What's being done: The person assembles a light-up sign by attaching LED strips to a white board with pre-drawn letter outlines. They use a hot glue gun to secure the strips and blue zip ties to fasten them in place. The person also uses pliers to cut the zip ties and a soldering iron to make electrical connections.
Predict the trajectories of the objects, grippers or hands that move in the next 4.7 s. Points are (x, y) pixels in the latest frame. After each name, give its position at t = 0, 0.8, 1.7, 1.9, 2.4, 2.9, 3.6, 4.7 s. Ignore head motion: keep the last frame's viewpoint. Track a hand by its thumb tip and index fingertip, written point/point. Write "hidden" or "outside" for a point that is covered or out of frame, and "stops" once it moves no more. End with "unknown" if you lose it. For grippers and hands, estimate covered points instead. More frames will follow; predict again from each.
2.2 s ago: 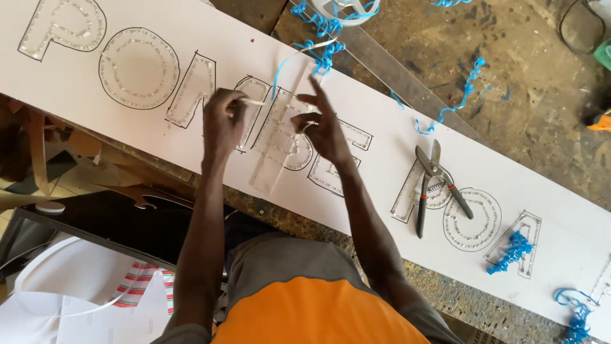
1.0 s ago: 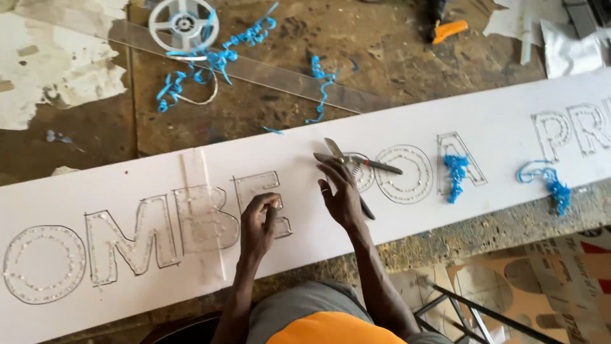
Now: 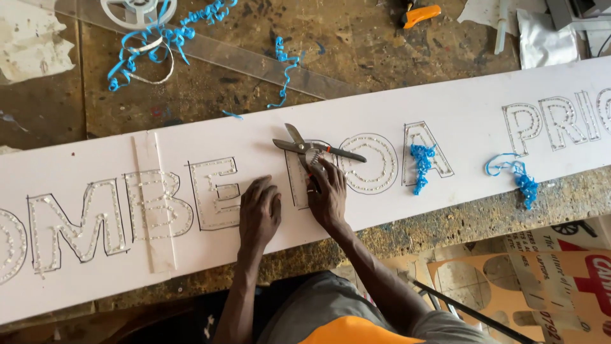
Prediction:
metal tin snips with dark handles: (307, 149) (299, 152) (446, 211) (472, 157) (475, 52) (473, 43) stops
orange utility knife: (421, 15) (421, 15) (421, 15) (421, 15) (421, 15) (421, 15) (405, 41) hidden
left hand: (280, 195)/(277, 191) (327, 254)/(325, 249) (475, 220)/(468, 220) (510, 157)/(499, 153) (509, 79)/(501, 77) (428, 62)/(432, 55) (380, 14)/(379, 7) (445, 13)/(425, 3)
right hand: (310, 183)/(310, 168) (310, 184)/(303, 182) (458, 232)/(452, 233) (493, 167)/(483, 163) (502, 69)/(497, 51) (428, 61)/(423, 43) outside (438, 37)/(443, 13)

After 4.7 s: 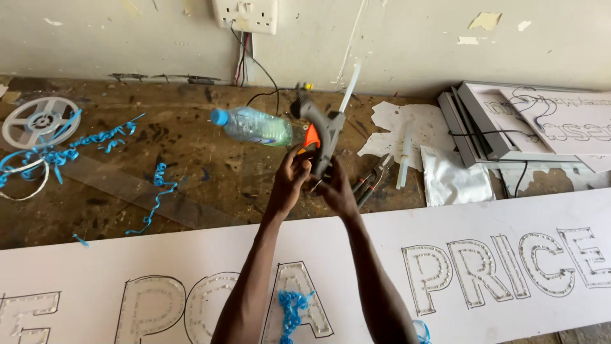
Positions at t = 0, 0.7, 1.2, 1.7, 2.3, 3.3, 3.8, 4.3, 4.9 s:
black hot glue gun with orange trigger: (323, 129) (195, 173) (210, 161) (251, 163) (227, 152) (222, 157) (220, 152) stops
clear plastic bottle with blue cap: (256, 126) (246, 157) (340, 122) (380, 99) stops
left hand: (311, 161)/(302, 146) (188, 184)/(197, 180) (217, 173)/(213, 174) (253, 181)/(248, 179) (229, 157)/(246, 148) (235, 168)/(235, 170) (241, 144)/(238, 128) unknown
right hand: (312, 180)/(321, 156) (251, 182)/(234, 148) (337, 142)/(342, 121) (275, 178)/(271, 162) (272, 177)/(271, 170) (305, 191)/(296, 177) (242, 132)/(235, 96) (226, 73)/(223, 29) (291, 175)/(283, 168)

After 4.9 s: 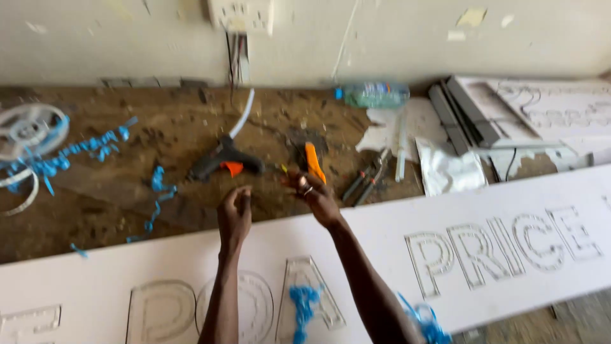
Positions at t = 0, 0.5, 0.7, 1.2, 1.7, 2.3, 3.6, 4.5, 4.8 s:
long white lettered sign board: (368, 275) (368, 275) (368, 275) (368, 275) (368, 275) (368, 275) (534, 183) (539, 200) (548, 201)
left hand: (246, 190)/(250, 186) (279, 221)/(279, 217) (277, 221)/(278, 218) (285, 222)/(286, 218) (528, 329)/(532, 326) outside/(601, 297) outside outside outside
right hand: (298, 177)/(289, 169) (319, 228)/(310, 214) (318, 228)/(312, 215) (397, 280)/(392, 266) (554, 307)/(573, 304) outside outside outside outside

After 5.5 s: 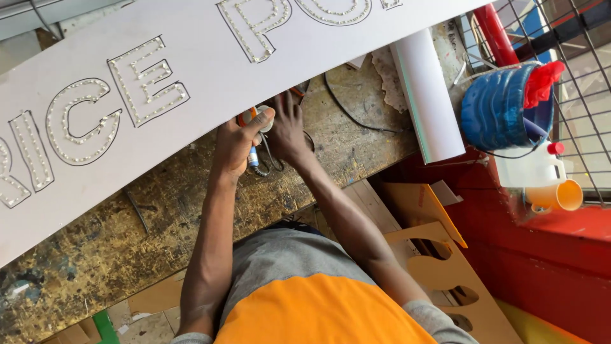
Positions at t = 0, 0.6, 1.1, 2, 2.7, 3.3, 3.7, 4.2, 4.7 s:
soldering iron with blue handle: (252, 153) (283, 177) (252, 165) outside outside outside outside outside outside
orange spool of solder wire: (260, 118) (297, 162) (253, 193) hidden outside hidden hidden hidden hidden
round flux tin with red lid: (299, 90) (342, 159) (323, 191) (17, 259) (122, 295) (122, 295) (122, 295) (70, 312) outside
orange and black pliers: hidden (340, 128) (319, 148) outside outside outside outside outside outside
long white lettered sign board: (167, 81) outside stops
left hand: (274, 106)/(261, 103) (305, 158)/(307, 154) (272, 215)/(272, 193) outside outside outside outside outside outside
right hand: (266, 127)/(268, 106) (353, 154)/(343, 138) (312, 206)/(308, 178) outside (49, 201)/(41, 193) outside outside outside outside

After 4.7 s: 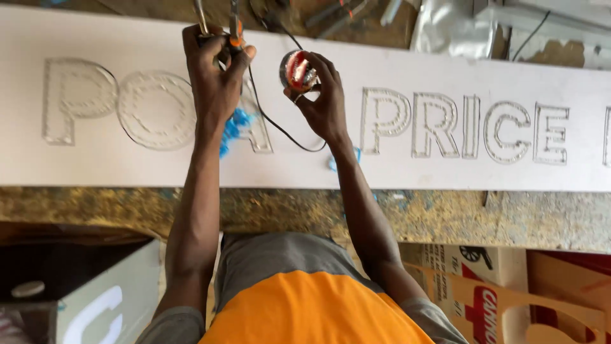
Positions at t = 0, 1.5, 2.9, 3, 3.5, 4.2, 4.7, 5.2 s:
metal tin snips with dark handles: (342, 10) (342, 10) (342, 10) (342, 10) (342, 10) (342, 10) (342, 10) outside
soldering iron with blue handle: (204, 27) outside outside outside outside (389, 18) (381, 38) outside
round flux tin with red lid: (299, 71) hidden (239, 38) stops
orange and black pliers: (235, 33) outside outside outside outside outside outside outside
left hand: (250, 47)/(243, 49) outside outside outside outside/(207, 14) (277, 35)/(281, 40) (341, 27)/outside outside
right hand: (286, 91)/(303, 55) outside outside (261, 5)/outside outside (356, 36)/(356, 35) (373, 49)/(370, 50) outside

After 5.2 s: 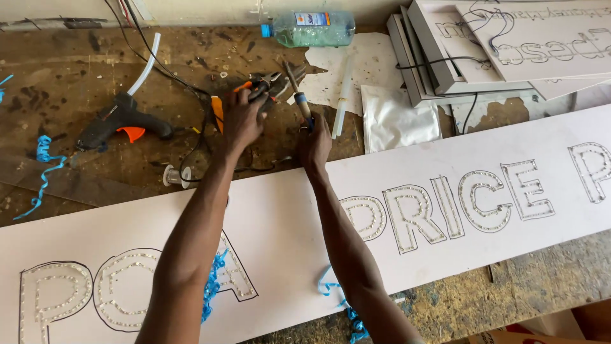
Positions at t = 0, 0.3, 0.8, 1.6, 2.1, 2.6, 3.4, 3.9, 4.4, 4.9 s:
metal tin snips with dark handles: (277, 88) (269, 106) (269, 106) (269, 106) (269, 106) (269, 106) (269, 106) (269, 106) (269, 106) hidden
soldering iron with blue handle: (302, 101) (300, 109) (302, 110) (305, 113) (305, 113) (305, 113) (305, 113) (305, 113) hidden hidden
orange spool of solder wire: (177, 176) (177, 176) (177, 176) (181, 179) (168, 165) (164, 174) (164, 174) (164, 174) (164, 174) hidden
round flux tin with red lid: (204, 204) (204, 204) (204, 204) (204, 204) (204, 204) (219, 221) (267, 260) (300, 206) stops
orange and black pliers: (250, 86) (238, 90) (223, 122) (282, 215) (258, 230) (269, 234) (291, 264) (324, 281) (327, 308) outside
left hand: (267, 114)/(266, 95) (254, 105)/(250, 91) (210, 152)/(219, 140) (176, 204)/(154, 188) (181, 197)/(168, 182) (212, 233)/(213, 218) (231, 294)/(226, 266) (266, 309)/(269, 296) (301, 342)/(298, 315) outside
right hand: (305, 126)/(310, 114) (306, 134)/(311, 116) (308, 132)/(312, 117) (258, 231)/(269, 208) (244, 243)/(248, 224) (242, 251)/(250, 233) (265, 273)/(273, 263) (324, 284)/(321, 262) (320, 330)/(330, 299) outside

